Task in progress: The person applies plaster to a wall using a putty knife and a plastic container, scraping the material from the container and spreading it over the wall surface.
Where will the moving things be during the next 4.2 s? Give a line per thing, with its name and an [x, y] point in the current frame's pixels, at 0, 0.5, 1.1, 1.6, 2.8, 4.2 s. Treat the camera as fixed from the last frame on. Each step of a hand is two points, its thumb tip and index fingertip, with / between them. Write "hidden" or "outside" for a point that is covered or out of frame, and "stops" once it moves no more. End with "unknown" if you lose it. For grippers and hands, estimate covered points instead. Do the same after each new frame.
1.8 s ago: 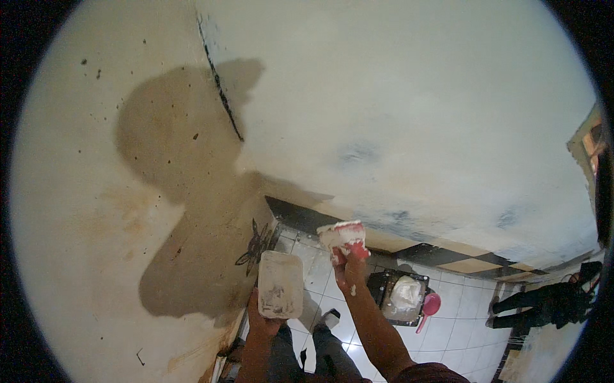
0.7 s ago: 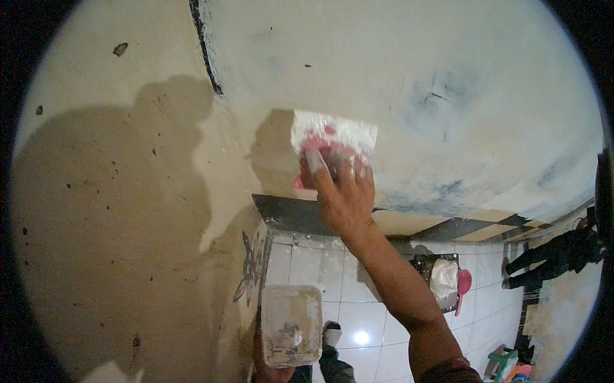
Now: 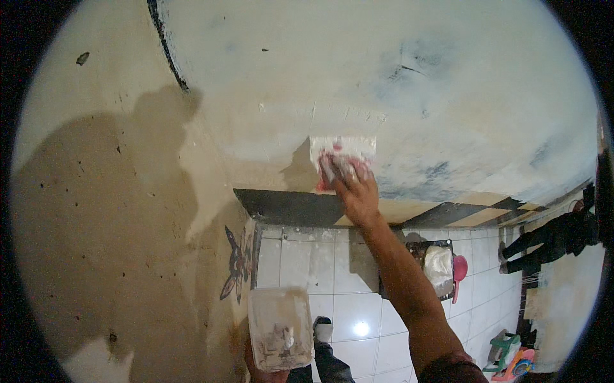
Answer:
red putty knife: [342, 159] [378, 139] [431, 148] [244, 159] [279, 153] [250, 147]
right hand: [341, 177]/[335, 161] [367, 170]/[360, 151] [412, 159]/[426, 147] [242, 188]/[237, 176] [278, 177]/[269, 163] [243, 166]/[233, 148]

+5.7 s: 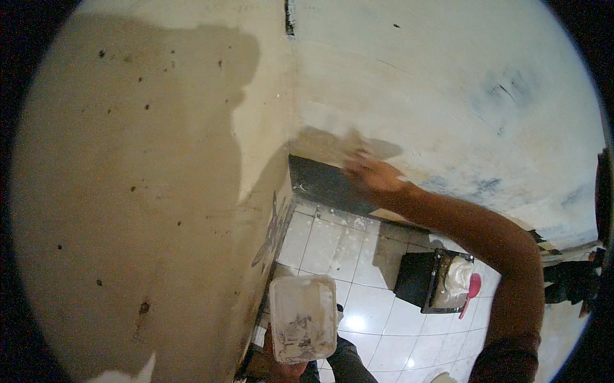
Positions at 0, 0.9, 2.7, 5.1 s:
red putty knife: [351, 150] [359, 150] [303, 140] [409, 187]
clear plastic plaster container: hidden [314, 327] hidden [298, 326]
right hand: [360, 188]/[350, 172] [367, 186]/[354, 166] [318, 167]/[313, 159] [406, 203]/[395, 188]

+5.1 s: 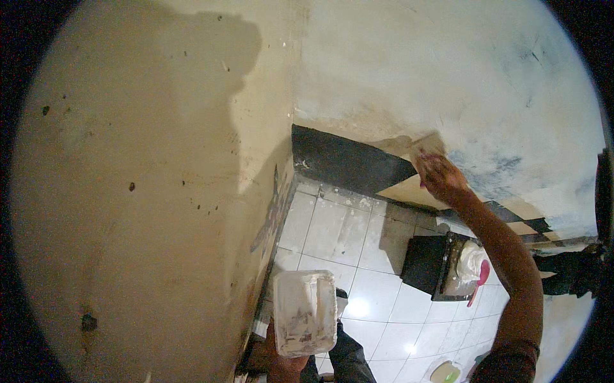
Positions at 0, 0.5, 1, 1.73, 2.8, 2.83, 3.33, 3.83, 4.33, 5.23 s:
red putty knife: [426, 155] [366, 47] [337, 86] [323, 82] [419, 164] [397, 167] [458, 172] [408, 119] [490, 80] [452, 137]
clear plastic plaster container: [304, 313] [307, 308] [305, 308] [307, 311] [308, 310] [308, 311] [321, 309] [325, 307] [325, 300] [350, 225]
left hand: [272, 329]/[288, 313] [273, 317]/[292, 305] [274, 317]/[293, 305] [274, 319]/[292, 306] [278, 318]/[299, 307] [278, 318]/[299, 307] [283, 318]/[304, 305] [288, 312]/[310, 300] [292, 305]/[311, 292] [313, 228]/[337, 214]
right hand: [422, 173]/[412, 155] [356, 80]/[349, 67] [333, 119]/[336, 100] [319, 114]/[312, 92] [405, 184]/[395, 163] [400, 189]/[391, 168] [461, 192]/[454, 179] [401, 138]/[401, 121] [479, 115]/[481, 94] [435, 150]/[440, 131]

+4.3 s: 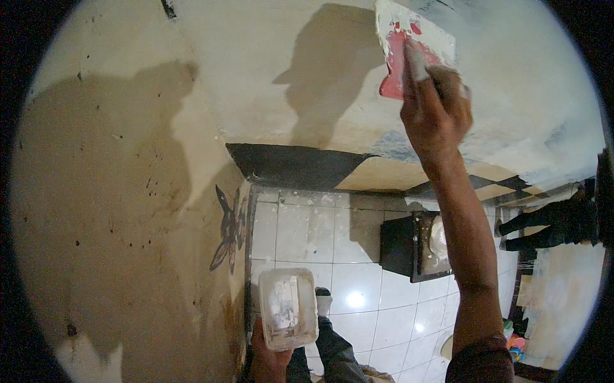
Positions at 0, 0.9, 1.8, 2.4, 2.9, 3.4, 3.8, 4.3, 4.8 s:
red putty knife: [413, 50] [394, 119] [350, 248] [347, 249] [342, 247] [344, 241] [328, 241] [329, 241] [339, 236]
clear plastic plaster container: [288, 308] [288, 238] [301, 238] [315, 259] [317, 248] [309, 243] [312, 241] [327, 238] [330, 243]
left hand: [257, 317]/[274, 302] [250, 248]/[274, 229] [267, 248]/[283, 232] [290, 274]/[305, 256] [283, 257]/[298, 245] [266, 247]/[292, 234] [279, 256]/[290, 237] [299, 241]/[312, 212] [316, 242]/[328, 225]
right hand: [408, 93]/[402, 70] [377, 137]/[379, 116] [358, 247]/[353, 250] [346, 249]/[346, 242] [348, 246]/[346, 250] [352, 240]/[351, 237] [335, 248]/[335, 237] [331, 248]/[333, 236] [355, 242]/[350, 238]

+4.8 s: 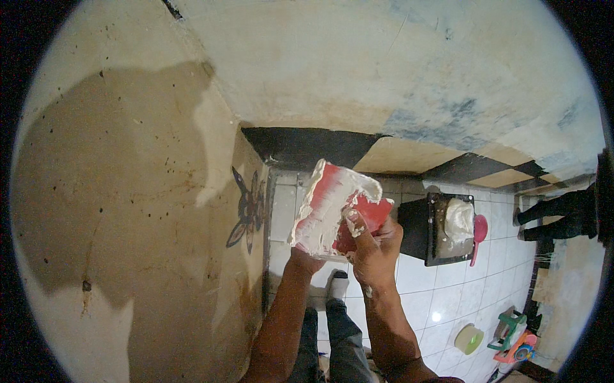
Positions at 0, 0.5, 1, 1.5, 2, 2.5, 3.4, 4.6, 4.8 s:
red putty knife: [338, 209] [384, 213] [360, 145] [363, 157] [349, 148] [320, 138] [367, 116] [400, 121] [420, 146]
clear plastic plaster container: [336, 220] [297, 276] [298, 285] [304, 290] [303, 293] [299, 296] [298, 297] [300, 297] [313, 294]
left hand: [322, 219]/[334, 204] [273, 280]/[292, 273] [275, 291]/[295, 281] [281, 296]/[301, 285] [281, 300]/[299, 289] [275, 302]/[295, 292] [275, 302]/[294, 292] [278, 302]/[298, 293] [289, 297]/[310, 289]
right hand: [352, 214]/[348, 211] [393, 221]/[388, 215] [371, 145]/[362, 142] [375, 158]/[366, 157] [348, 152]/[352, 145] [328, 135]/[320, 136] [372, 120]/[366, 124] [409, 122]/[402, 124] [422, 139]/[416, 143]

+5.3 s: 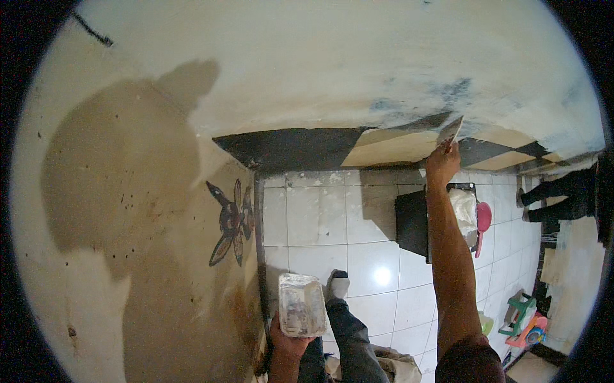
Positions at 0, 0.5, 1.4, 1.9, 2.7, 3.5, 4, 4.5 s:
red putty knife: [449, 135] [267, 133] [297, 144] [341, 128] [381, 151] [455, 130] [239, 143] [310, 126]
clear plastic plaster container: [302, 305] [287, 308] [289, 307] [294, 306] [306, 300] [306, 303] [287, 311] [288, 311]
left hand: [278, 312]/[298, 300] [265, 318]/[282, 306] [267, 313]/[283, 301] [272, 313]/[289, 302] [285, 309]/[299, 296] [279, 312]/[296, 300] [265, 318]/[282, 306] [267, 318]/[281, 308]
right hand: [443, 143]/[442, 145] [265, 155]/[268, 154] [299, 167]/[297, 154] [334, 147]/[326, 131] [375, 176]/[369, 155] [448, 137]/[451, 133] [249, 164]/[248, 151] [303, 143]/[298, 136]

